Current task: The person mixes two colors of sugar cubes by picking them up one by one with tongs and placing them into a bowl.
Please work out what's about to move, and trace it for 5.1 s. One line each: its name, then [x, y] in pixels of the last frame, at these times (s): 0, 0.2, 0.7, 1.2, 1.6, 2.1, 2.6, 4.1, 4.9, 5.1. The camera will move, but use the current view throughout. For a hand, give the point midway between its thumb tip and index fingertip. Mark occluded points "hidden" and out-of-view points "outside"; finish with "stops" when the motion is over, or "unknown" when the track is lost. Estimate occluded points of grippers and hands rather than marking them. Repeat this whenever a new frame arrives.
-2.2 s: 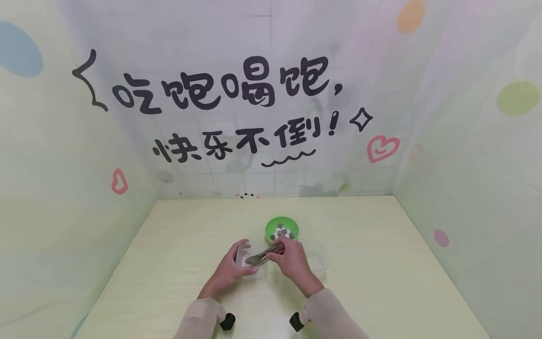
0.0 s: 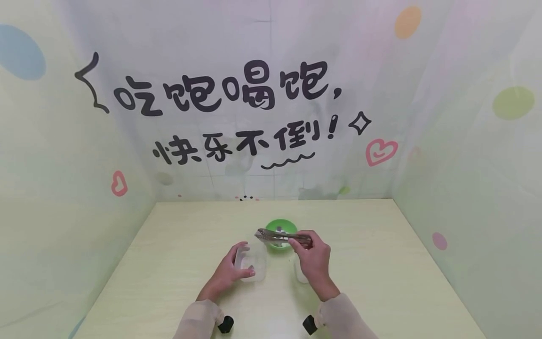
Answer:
metal tongs: [282, 237] [285, 235] [293, 229] [300, 226] [302, 227] [289, 237] [274, 247] [263, 256] [268, 249] [270, 247]
gray sugar cube: [259, 234] [262, 231] [269, 224] [276, 220] hidden hidden hidden hidden hidden hidden
gray sugar cube: [251, 267] [251, 267] [251, 267] [251, 267] [251, 267] [251, 267] [251, 267] hidden [248, 252] [249, 249]
right hand: [285, 237] [288, 236] [297, 230] [304, 227] [304, 229] [292, 237] [276, 245] [259, 255] [268, 247] [270, 246]

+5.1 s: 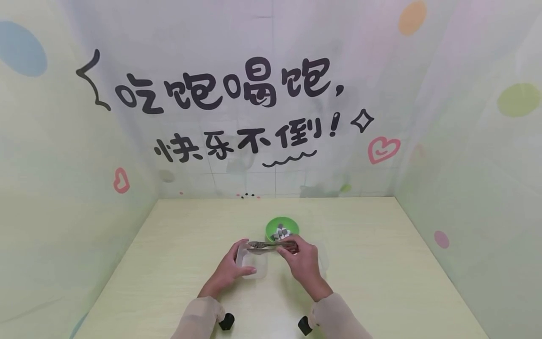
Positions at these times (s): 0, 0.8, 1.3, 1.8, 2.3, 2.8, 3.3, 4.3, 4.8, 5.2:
metal tongs: [272, 246] [275, 242] [270, 247] [265, 253] [265, 254] [268, 251] [276, 245] [291, 229] [298, 223] [304, 223]
gray sugar cube: [251, 247] [254, 266] [254, 266] [252, 263] [251, 261] [250, 256] [254, 248] [266, 226] [274, 219] [280, 219]
right hand: [272, 245] [275, 241] [270, 245] [264, 250] [262, 252] [266, 248] [276, 243] [294, 229] [302, 224] [306, 223]

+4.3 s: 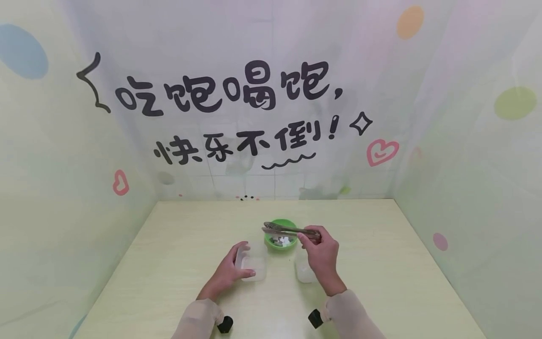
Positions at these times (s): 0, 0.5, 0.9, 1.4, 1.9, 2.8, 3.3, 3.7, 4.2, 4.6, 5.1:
metal tongs: [290, 231] [297, 225] [303, 225] [304, 226] [306, 231] [321, 234] [328, 237] [330, 240] [335, 243] stops
gray sugar cube: [265, 228] [273, 221] [279, 221] [280, 222] hidden hidden hidden hidden hidden hidden hidden
right hand: [293, 231] [301, 226] [305, 225] [306, 227] [309, 232] [321, 238] [328, 241] [331, 245] [335, 248] [338, 250] [335, 253]

